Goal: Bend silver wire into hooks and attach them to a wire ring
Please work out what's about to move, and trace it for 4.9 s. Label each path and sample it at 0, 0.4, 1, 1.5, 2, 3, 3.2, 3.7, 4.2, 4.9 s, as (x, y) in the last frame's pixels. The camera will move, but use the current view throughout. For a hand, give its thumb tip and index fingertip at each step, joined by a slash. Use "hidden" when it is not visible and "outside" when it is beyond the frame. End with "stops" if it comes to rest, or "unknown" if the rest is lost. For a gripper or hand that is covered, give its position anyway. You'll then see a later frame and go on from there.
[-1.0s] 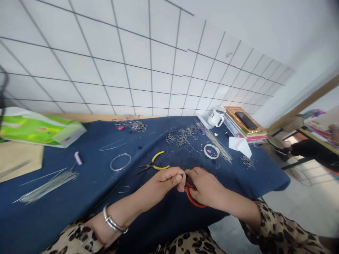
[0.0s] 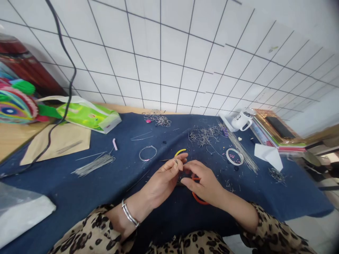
red-handled scissors: (197, 192) (198, 192) (198, 192) (198, 192) (198, 192) (200, 188) (207, 191) (233, 197) (255, 205) (258, 209)
small bunch of short silver wires: (176, 164) (178, 165) (187, 168) (191, 175) (188, 178) (187, 166) (187, 165) (200, 173) (230, 179) (234, 185)
left hand: (179, 163)/(181, 169) (180, 163)/(182, 169) (182, 166)/(187, 167) (190, 174)/(196, 172) (186, 180)/(187, 189) (186, 169)/(189, 174) (186, 169)/(188, 172) (200, 177)/(202, 182) (230, 181)/(230, 187) (236, 188)/(235, 194)
right hand: (184, 180)/(181, 170) (183, 175)/(181, 181) (191, 172)/(187, 177) (202, 177)/(199, 178) (192, 180)/(194, 176) (208, 190)/(196, 180) (209, 192)/(202, 183) (222, 198)/(220, 194) (240, 204)/(235, 200) (241, 203)/(236, 204)

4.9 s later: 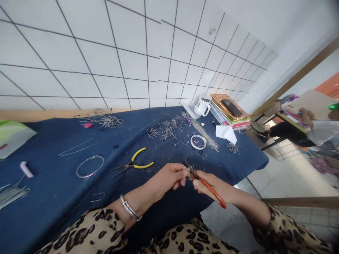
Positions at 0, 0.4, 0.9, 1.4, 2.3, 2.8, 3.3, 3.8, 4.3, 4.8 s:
small bunch of short silver wires: (190, 169) (195, 171) (195, 171) (194, 170) (194, 172) (193, 172) (193, 173) stops
left hand: (190, 172)/(192, 177) (197, 172)/(197, 178) (197, 170)/(197, 177) (196, 169)/(195, 175) (196, 172)/(195, 178) (196, 172)/(194, 179) (195, 173)/(194, 180) (196, 173)/(194, 180) (196, 174)/(194, 181) (196, 176)/(196, 183)
right hand: (195, 184)/(194, 185) (200, 181)/(200, 185) (203, 186)/(201, 185) (202, 187)/(199, 186) (203, 189)/(200, 186) (201, 190)/(199, 188) (196, 185)/(198, 186) (200, 189)/(199, 187) (200, 190)/(198, 189) (199, 192)/(198, 190)

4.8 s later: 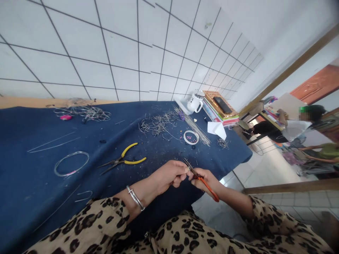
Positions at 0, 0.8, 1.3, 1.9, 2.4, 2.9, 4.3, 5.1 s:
red-handled scissors: (201, 179) (208, 167) (208, 160) (194, 170) (182, 165) (195, 158) (151, 148) (151, 148)
small bunch of short silver wires: (188, 168) (166, 154) (147, 187) (145, 186) (145, 186) (143, 184) (79, 167) (98, 166)
left hand: (191, 169)/(190, 175) (166, 155)/(168, 161) (147, 186)/(151, 192) (145, 187)/(149, 192) (146, 187)/(150, 193) (144, 185)/(149, 190) (84, 169)/(92, 175) (101, 170)/(107, 168)
right hand: (193, 183)/(192, 182) (202, 170)/(202, 164) (204, 160)/(205, 153) (188, 173)/(190, 161) (178, 168)/(180, 158) (193, 162)/(194, 154) (77, 170)/(82, 168) (96, 163)/(100, 165)

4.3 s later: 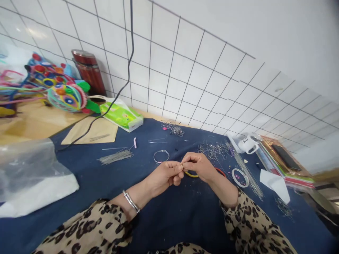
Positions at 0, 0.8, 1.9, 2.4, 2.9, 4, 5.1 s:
small bunch of short silver wires: (182, 164) (185, 168) (137, 165) stops
single short silver wire: hidden hidden (175, 166) (173, 167) (174, 165) (180, 162) (175, 161)
left hand: (184, 167)/(184, 172) (185, 172)/(186, 172) (129, 167)/(135, 166) (135, 168)/(137, 165) (123, 163)/(128, 158) (180, 163)/(181, 163) (172, 164)/(173, 168)
right hand: (184, 166)/(183, 165) (185, 166)/(184, 168) (180, 167)/(175, 167) (179, 168)/(174, 169) (180, 167)/(175, 167) (186, 161)/(183, 156) (181, 171)/(177, 159)

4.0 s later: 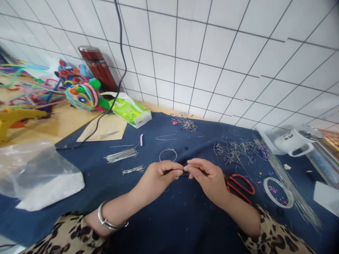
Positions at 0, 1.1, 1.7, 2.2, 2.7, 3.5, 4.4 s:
single short silver wire: (184, 169) (177, 167) (175, 166) (178, 168) (178, 169) (181, 171) (182, 170)
left hand: (183, 171)/(186, 171) (173, 171)/(176, 176) (170, 169)/(174, 172) (172, 170)/(179, 167) (172, 174)/(179, 170) (164, 164)/(166, 164) (167, 183)/(165, 187)
right hand: (192, 170)/(189, 163) (184, 183)/(178, 168) (184, 180)/(181, 163) (189, 173)/(185, 159) (188, 173)/(184, 161) (186, 174)/(183, 161) (190, 166)/(187, 161)

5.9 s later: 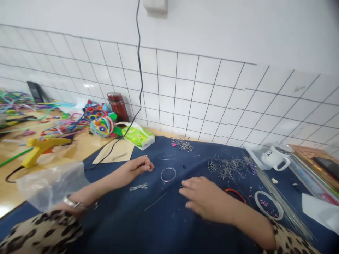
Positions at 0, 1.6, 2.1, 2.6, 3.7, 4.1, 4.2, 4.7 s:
dark blue tablecloth: (175, 201) (181, 181) (181, 181) (180, 178) (175, 194) stops
right hand: (188, 205)/(180, 192) (201, 141)/(202, 138) unknown

